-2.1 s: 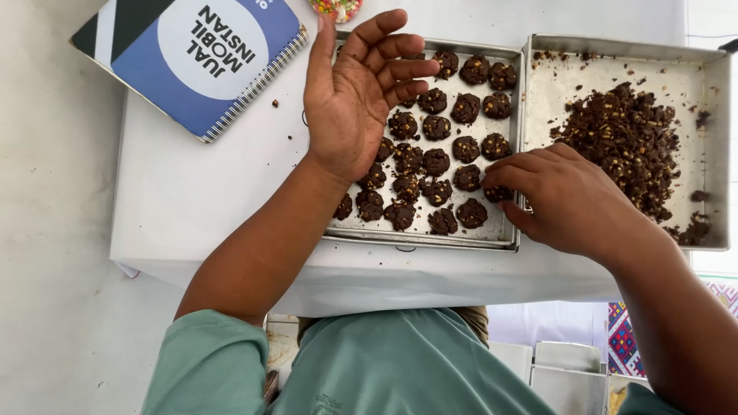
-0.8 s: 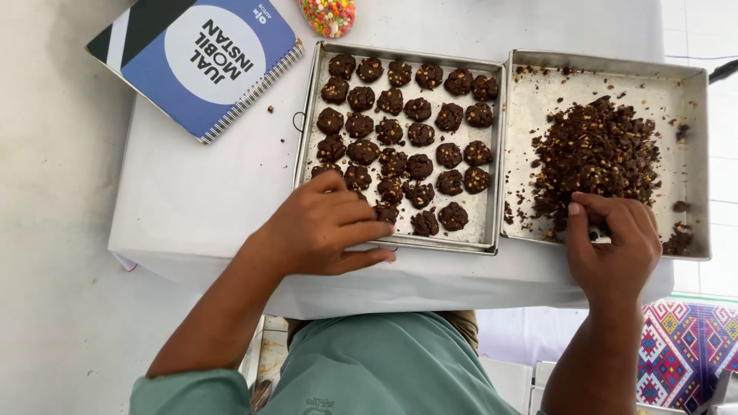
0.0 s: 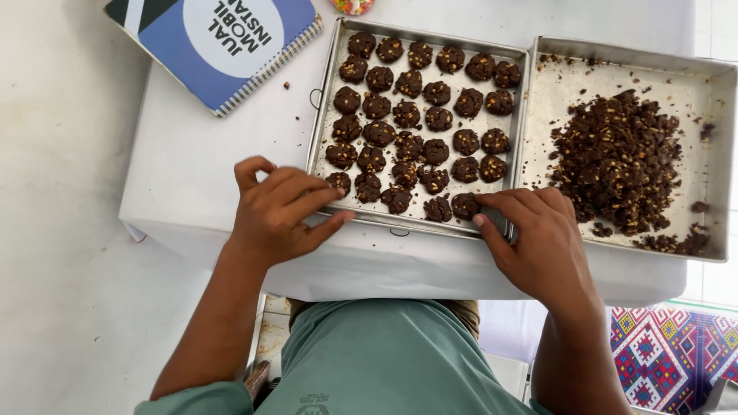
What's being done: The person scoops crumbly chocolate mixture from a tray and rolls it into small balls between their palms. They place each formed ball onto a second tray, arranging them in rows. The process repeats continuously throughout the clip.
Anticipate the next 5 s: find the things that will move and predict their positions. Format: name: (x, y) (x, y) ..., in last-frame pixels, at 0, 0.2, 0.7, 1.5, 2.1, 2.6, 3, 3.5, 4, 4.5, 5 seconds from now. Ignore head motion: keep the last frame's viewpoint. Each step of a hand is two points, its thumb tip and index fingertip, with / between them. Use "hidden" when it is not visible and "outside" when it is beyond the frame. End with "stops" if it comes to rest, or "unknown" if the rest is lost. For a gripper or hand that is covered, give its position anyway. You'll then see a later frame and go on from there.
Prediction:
left hand: (353, 212)/(341, 197) (350, 191)/(342, 179) (342, 191)/(325, 181) (415, 171)/(408, 159) (393, 165)/(384, 149) (418, 176)/(409, 171) (421, 182)/(419, 186) (390, 172)/(390, 162) (389, 176)/(387, 163) (400, 180)/(400, 169) (400, 180)/(402, 171)
right hand: (478, 216)/(478, 197) (478, 220)/(482, 204) (472, 213)/(470, 196) (431, 190)/(422, 171) (433, 189)/(430, 177) (447, 185)/(437, 167) (461, 185)/(443, 162) (453, 193)/(425, 166) (452, 193)/(438, 185) (438, 186)/(425, 166) (425, 189)/(426, 174)

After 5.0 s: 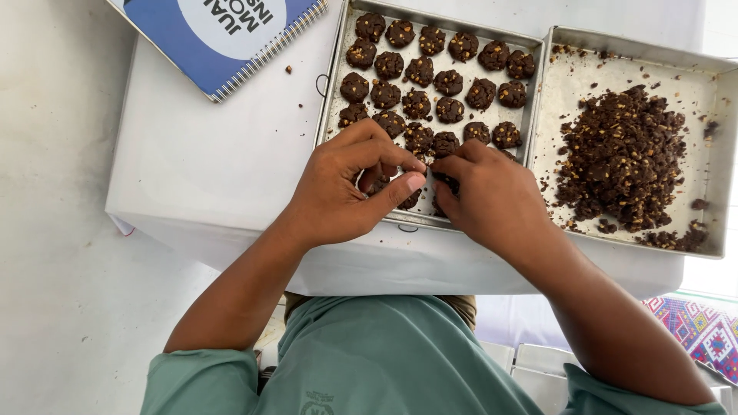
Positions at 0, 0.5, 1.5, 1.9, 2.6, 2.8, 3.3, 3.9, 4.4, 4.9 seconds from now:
chocolate nut dough ball: (445, 181) (439, 176) (422, 163) (423, 165) (412, 165) (367, 148) (352, 138) (395, 144) (405, 152) (432, 177)
left hand: (419, 178)/(421, 169) (354, 93)/(459, 66) (343, 105)/(431, 48) (353, 105)/(438, 59) (360, 101)/(431, 76) (310, 94)/(352, 81) (291, 89)/(328, 73) (339, 85)/(391, 80) (351, 93)/(411, 89) (405, 89)/(499, 96)
right hand: (435, 185)/(435, 168) (410, 204)/(397, 201) (426, 186)/(435, 137) (419, 185)/(430, 142) (486, 160)/(476, 142) (565, 151)/(560, 123) (536, 194)/(535, 188) (542, 186)/(537, 175) (537, 174)/(547, 173) (442, 164)/(440, 155)

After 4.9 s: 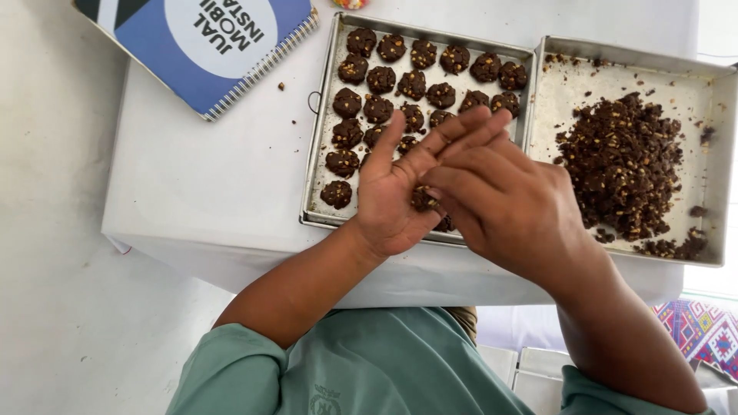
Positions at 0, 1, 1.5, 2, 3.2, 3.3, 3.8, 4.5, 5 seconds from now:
chocolate nut dough ball: (424, 197) (408, 180) (388, 176) (364, 172) (387, 186) (392, 190) (370, 177) (371, 170) (374, 175)
left hand: (395, 110)/(489, 116) (381, 102)/(451, 83) (344, 107)/(412, 66) (302, 139)/(350, 85) (328, 107)/(413, 65) (333, 109)/(420, 68) (298, 127)/(346, 59) (290, 132)/(335, 61) (308, 114)/(369, 58)
right hand: (434, 184)/(432, 176) (431, 176)/(400, 155) (367, 240)/(369, 159) (357, 243)/(383, 159) (374, 207)/(371, 163) (379, 212)/(370, 170) (375, 189)/(373, 165) (382, 183)/(377, 155) (384, 201)/(380, 161)

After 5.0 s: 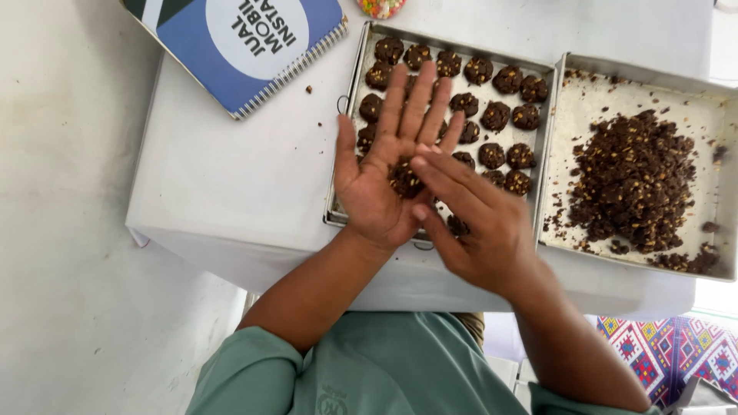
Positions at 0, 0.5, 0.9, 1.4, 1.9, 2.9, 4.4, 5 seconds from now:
chocolate nut dough ball: (406, 179) (426, 181) (441, 183) (459, 181) (479, 178) (466, 192) stops
left hand: (342, 117)/(404, 65) (384, 113)/(463, 89) (382, 113)/(463, 91) (383, 114)/(459, 92) (379, 115)/(449, 93) (310, 115)/(375, 91) (284, 168)/(336, 195) (299, 161)/(365, 194)
right hand: (416, 204)/(417, 165) (446, 205)/(415, 199) (445, 200)/(413, 192) (440, 203)/(409, 191) (473, 200)/(464, 156) (473, 200)/(469, 188) (611, 211)/(629, 191) (694, 217)/(690, 192)

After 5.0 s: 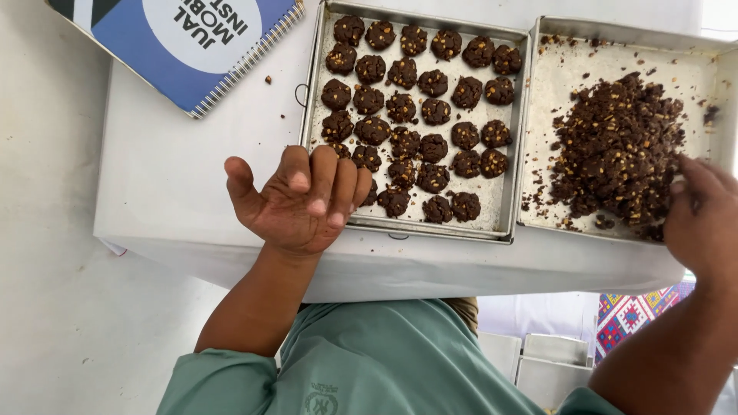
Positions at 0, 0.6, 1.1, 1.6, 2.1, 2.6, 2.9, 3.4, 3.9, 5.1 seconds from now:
small chocolate nut dough lump: hidden hidden hidden hidden hidden hidden hidden hidden (666, 198) (676, 150)
left hand: (233, 162)/(299, 193) (241, 158)/(308, 186) (242, 158)/(309, 186) (240, 157)/(304, 184) (243, 156)/(304, 183) (245, 155)/(305, 181) (246, 155)/(306, 181) (247, 155)/(306, 183) (248, 152)/(308, 180) (383, 83)/(448, 91)
right hand: (684, 184)/(679, 158) (673, 219)/(692, 206) (636, 228)/(664, 205) (657, 213)/(673, 200) (639, 208)/(656, 195) (633, 207)/(656, 194) (666, 214)/(664, 192) (650, 207)/(663, 188) (665, 210)/(667, 182) (663, 160)/(668, 122)

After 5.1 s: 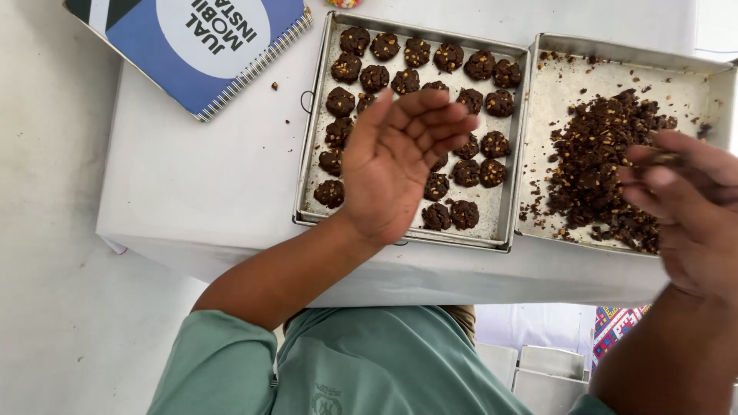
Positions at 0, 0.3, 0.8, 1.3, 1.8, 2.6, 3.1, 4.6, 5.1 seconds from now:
small chocolate nut dough lump: (666, 164) (478, 150) (388, 157) (378, 162) (357, 157) (354, 157) (355, 154) stops
left hand: (384, 93)/(447, 102) (402, 90)/(474, 78) (345, 93)/(416, 80) (326, 90)/(392, 102) (315, 85)/(353, 136) (307, 93)/(352, 138) (284, 96)/(347, 122) (287, 90)/(361, 43) (285, 93)/(366, 41)
right hand: (654, 174)/(659, 137) (482, 154)/(476, 127) (414, 173)/(393, 142) (414, 196)/(386, 194) (645, 200)/(655, 186) (610, 213)/(632, 200) (642, 207)/(663, 187) (373, 168)/(360, 138) (378, 183)/(370, 147)

